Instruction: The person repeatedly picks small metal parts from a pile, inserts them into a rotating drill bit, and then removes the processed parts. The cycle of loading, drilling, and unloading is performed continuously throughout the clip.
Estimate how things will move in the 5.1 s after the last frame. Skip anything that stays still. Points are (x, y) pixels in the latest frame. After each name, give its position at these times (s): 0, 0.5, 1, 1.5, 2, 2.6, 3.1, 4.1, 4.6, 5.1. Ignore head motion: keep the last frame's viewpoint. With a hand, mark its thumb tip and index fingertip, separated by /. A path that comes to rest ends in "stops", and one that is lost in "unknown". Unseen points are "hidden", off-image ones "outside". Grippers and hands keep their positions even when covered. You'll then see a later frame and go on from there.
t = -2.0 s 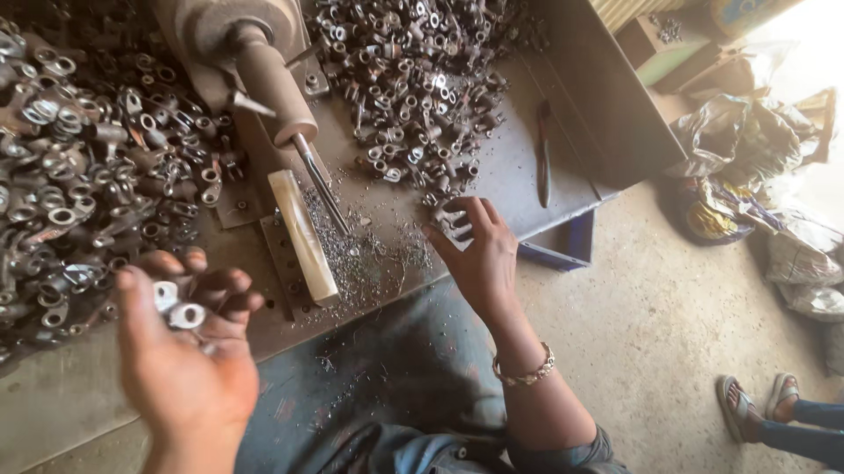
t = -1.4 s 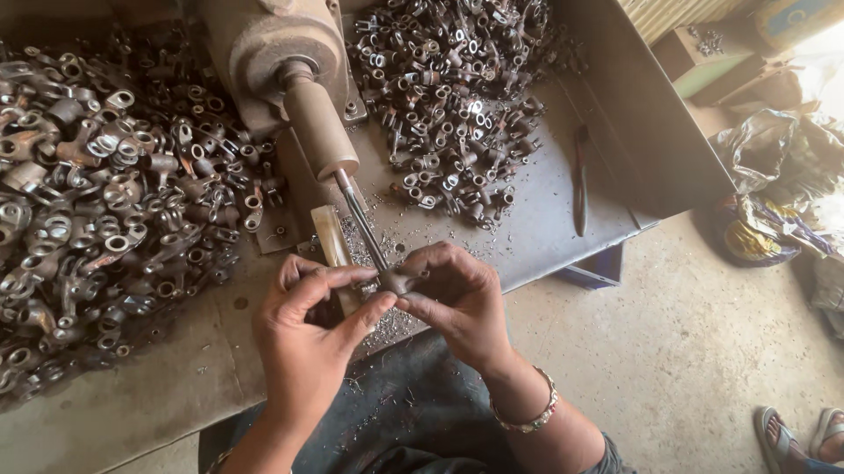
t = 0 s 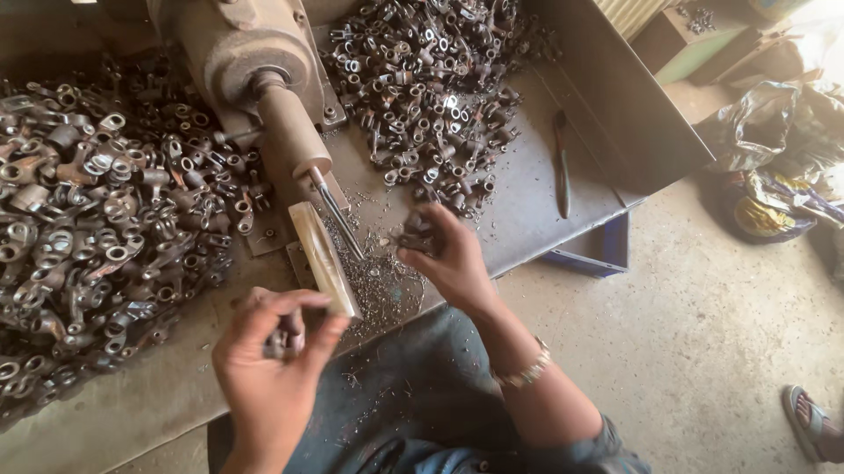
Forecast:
handful of metal rocker arms: (285, 336) (316, 341) (323, 316) (299, 259) (245, 328) (308, 300) (304, 278) (311, 299) (315, 310) (306, 299)
metal rocker arm: (418, 237) (393, 315) (387, 291) (354, 233) hidden hidden hidden hidden hidden hidden
metal rocker arm: hidden hidden hidden hidden (429, 191) (394, 270) (366, 249) hidden hidden hidden
metal rocker arm: hidden hidden hidden hidden hidden hidden hidden (467, 219) (377, 271) (373, 278)
left hand: (338, 320)/(319, 303) (372, 315)/(356, 286) (370, 295)/(349, 279) (338, 233)/(329, 217) (215, 285)/(228, 281) (376, 291)/(334, 258) (353, 257)/(334, 239) (246, 257)/(194, 243) (364, 287)/(346, 261) (359, 284)/(346, 274)
right hand: (396, 256)/(406, 224) (404, 282)/(404, 298) (399, 267)/(401, 273) (382, 222)/(391, 227) (411, 208)/(432, 185) (412, 275)/(404, 247) (392, 250)/(388, 239) (460, 230)/(470, 212) (397, 263)/(398, 260) (385, 258)/(392, 258)

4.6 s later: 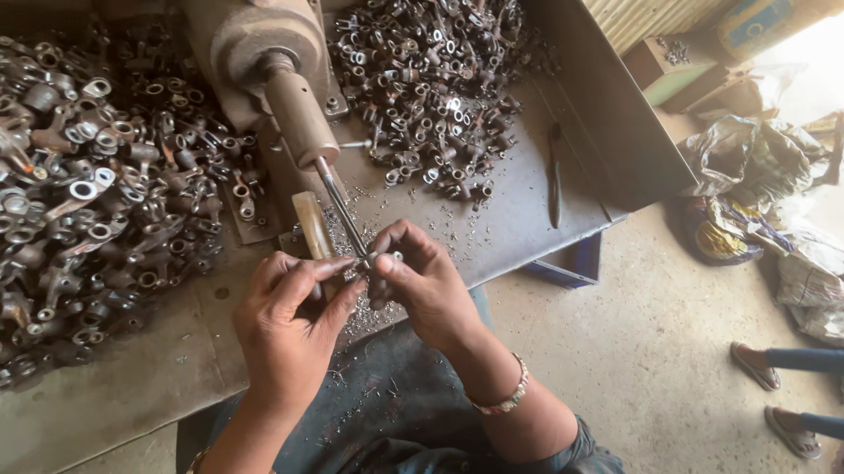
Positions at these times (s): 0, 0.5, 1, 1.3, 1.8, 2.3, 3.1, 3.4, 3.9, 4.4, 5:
handful of metal rocker arms: (311, 303) (301, 291) (293, 255) (242, 316) (297, 307) (282, 315) (308, 300) (300, 261) (291, 327) (267, 309) (298, 285)
metal rocker arm: (373, 267) (368, 275) (357, 246) hidden hidden hidden hidden hidden hidden hidden hidden
metal rocker arm: hidden hidden hidden hidden (426, 245) (381, 264) (371, 274) (358, 241) (301, 295) hidden hidden
metal rocker arm: hidden hidden hidden hidden hidden hidden hidden hidden hidden (417, 251) (367, 266)
left hand: (361, 282)/(345, 256) (355, 280)/(342, 268) (349, 243)/(337, 239) (204, 280)/(240, 290) (343, 282)/(332, 276) (335, 286)/(324, 276) (364, 285)/(350, 271) (346, 250)/(338, 243) (272, 278)/(288, 285) (324, 292)/(310, 274) (354, 273)/(340, 254)
right hand: (392, 261)/(391, 258) (381, 255)/(386, 256) (385, 225)/(391, 233) (470, 201)/(472, 173) (432, 244)/(423, 226) (374, 287)/(375, 255) (388, 270)/(389, 257) (385, 244)/(387, 236) (423, 225)/(423, 210) (415, 257)/(419, 227) (384, 261)/(379, 250)

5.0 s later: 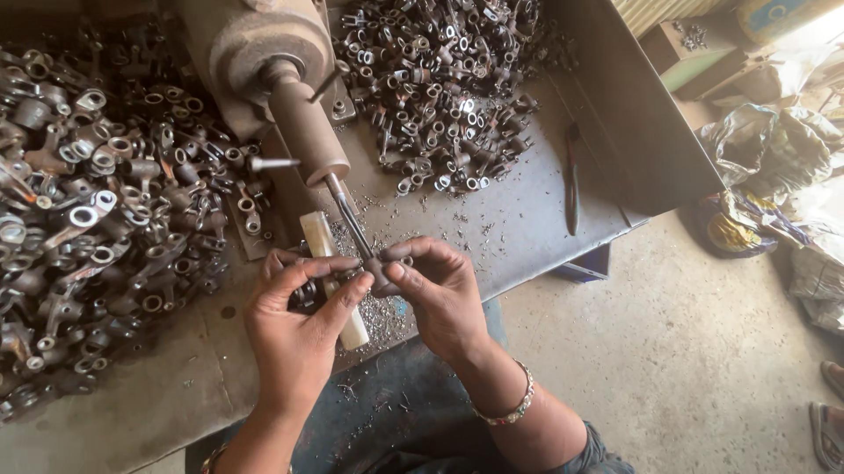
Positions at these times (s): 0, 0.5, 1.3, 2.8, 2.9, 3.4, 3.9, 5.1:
handful of metal rocker arms: (307, 295) (305, 308) (290, 325) (290, 325) hidden hidden hidden hidden
metal rocker arm: (377, 274) (371, 297) hidden hidden hidden hidden hidden hidden
metal rocker arm: hidden hidden (423, 267) (380, 308) (284, 229) hidden hidden hidden
metal rocker arm: hidden hidden hidden hidden hidden (450, 193) (388, 285) (358, 236)
left hand: (365, 282)/(349, 263) (360, 295)/(343, 288) (363, 308)/(330, 294) (367, 296)/(346, 281) (288, 240)/(233, 254) (301, 272)/(276, 242) (374, 305)/(353, 279) (347, 239)/(334, 227)
right hand: (394, 269)/(389, 256) (389, 270)/(391, 264) (448, 257)/(449, 244) (401, 299)/(394, 276) (409, 235)/(405, 210) (430, 204)/(437, 189) (413, 288)/(402, 267) (394, 237)/(397, 231)

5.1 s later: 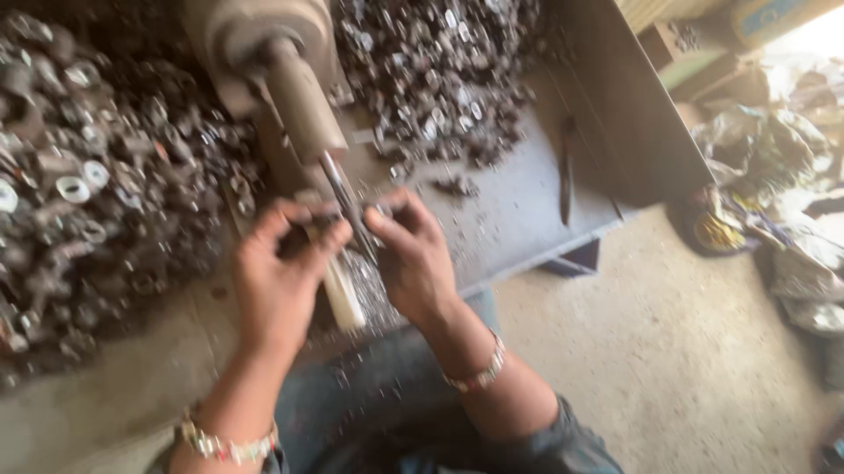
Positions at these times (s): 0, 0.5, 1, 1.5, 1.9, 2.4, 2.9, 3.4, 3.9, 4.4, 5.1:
handful of metal rocker arms: hidden (227, 307) (262, 304) (296, 302) (291, 246) (294, 318) (255, 315) (283, 302) (281, 245) (235, 318) (291, 309)
metal rocker arm: (455, 187) (449, 182) (397, 279) (370, 277) (350, 223) (317, 286) hidden hidden hidden hidden hidden
metal rocker arm: hidden hidden hidden hidden hidden (392, 203) (417, 229) (361, 272) (342, 217) hidden hidden
metal rocker arm: hidden hidden hidden hidden hidden hidden (396, 202) (396, 202) (396, 202) (396, 202) (399, 277)
left hand: (343, 224)/(330, 212) (186, 273)/(210, 277) (379, 311)/(356, 276) (354, 286)/(334, 266) (337, 238)/(326, 221) (261, 277)/(278, 278) (307, 293)/(297, 287) (349, 286)/(331, 257) (335, 222)/(324, 208) (181, 276)/(221, 281) (378, 326)/(345, 281)
right hand: (390, 223)/(393, 218) (437, 204)/(446, 172) (397, 274)/(401, 258) (378, 260)/(387, 257) (370, 219)/(384, 224) (364, 219)/(373, 202) (401, 235)/(405, 192) (389, 269)/(388, 258) (370, 221)/(372, 219) (389, 211)/(392, 174) (379, 291)/(391, 263)

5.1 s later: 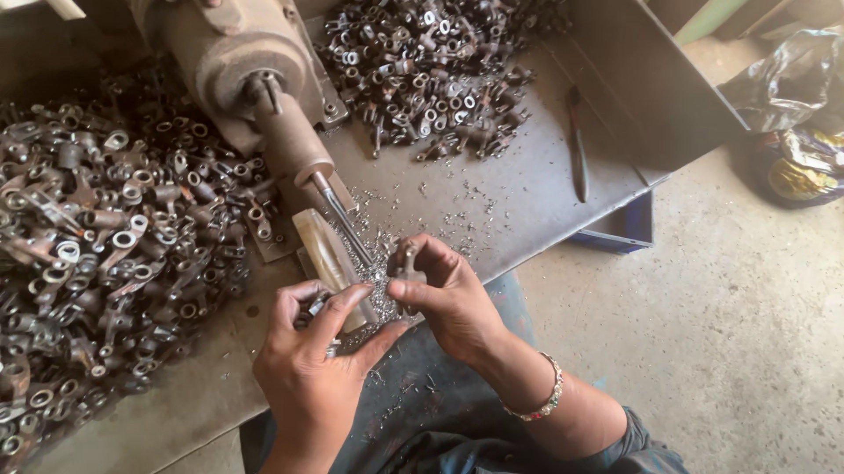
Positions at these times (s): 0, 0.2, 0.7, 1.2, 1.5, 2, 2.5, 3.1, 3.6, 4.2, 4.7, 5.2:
handful of metal rocker arms: (314, 316) (304, 321) (306, 316) (301, 295) (291, 264) hidden hidden hidden hidden hidden hidden hidden
metal rocker arm: (409, 274) (387, 293) (394, 298) (379, 277) (355, 239) (292, 257) hidden hidden hidden hidden hidden hidden
metal rocker arm: hidden hidden hidden hidden hidden hidden (431, 188) (387, 272) (384, 281) (367, 261) (300, 332) (330, 317)
metal rocker arm: hidden hidden hidden hidden hidden hidden hidden (437, 197) (437, 197) (437, 197) (409, 248) (390, 271)
left hand: (399, 323)/(360, 284) (368, 304)/(347, 276) (391, 323)/(355, 281) (372, 290)/(346, 268) (351, 258)/(333, 243) (281, 270)/(249, 260) (345, 293)/(303, 266) (380, 295)/(355, 275) (367, 285)/(351, 275) (349, 262)/(341, 262) (340, 304)/(332, 289) (383, 294)/(363, 276)
right hand: (395, 290)/(405, 261) (408, 271)/(394, 273) (395, 317)/(403, 292) (398, 267)/(405, 265) (381, 246)/(392, 243) (403, 236)/(399, 218) (443, 204)/(435, 181) (412, 269)/(405, 259) (388, 264)/(391, 260) (381, 226)/(388, 226) (418, 257)/(410, 230) (407, 278)/(405, 268)

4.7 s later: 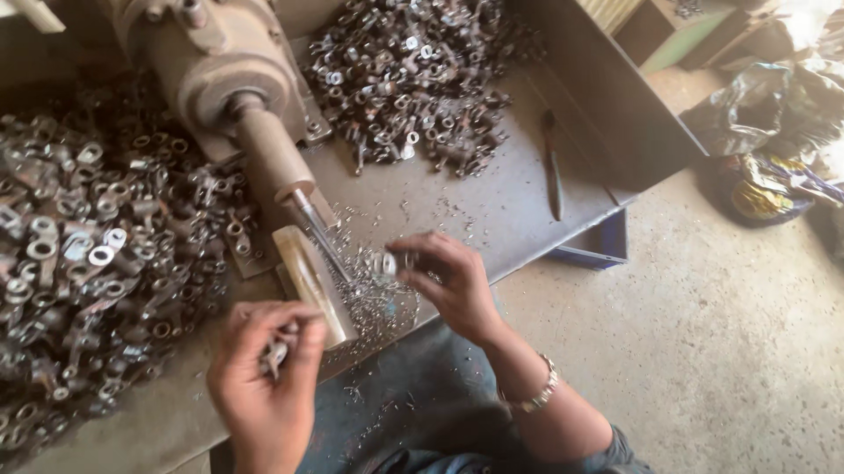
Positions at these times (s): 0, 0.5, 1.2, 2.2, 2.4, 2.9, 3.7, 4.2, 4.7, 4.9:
metal rocker arm: (277, 350) (308, 335) (287, 280) hidden hidden hidden hidden hidden hidden hidden
metal rocker arm: (389, 266) (369, 289) (338, 252) hidden hidden hidden hidden hidden hidden hidden
metal rocker arm: hidden hidden hidden (422, 248) (394, 311) (370, 297) (378, 315) (222, 349) hidden hidden
metal rocker arm: hidden hidden hidden (437, 198) (437, 198) (437, 198) (437, 198) (432, 194) (396, 297) (372, 299)
left hand: (319, 322)/(310, 306) (362, 312)/(343, 294) (319, 255)/(311, 249) (330, 312)/(312, 288) (375, 324)/(346, 290) (355, 302)/(346, 290) (363, 320)/(345, 310) (259, 308)/(209, 276) (377, 324)/(359, 291) (369, 314)/(350, 290)
right hand: (397, 274)/(390, 248) (386, 296)/(384, 285) (370, 247)/(371, 238) (427, 244)/(412, 224) (386, 274)/(392, 276) (363, 269)/(379, 272) (376, 284)/(389, 285) (433, 203)/(436, 195) (406, 280)/(398, 270) (402, 283)/(396, 274)

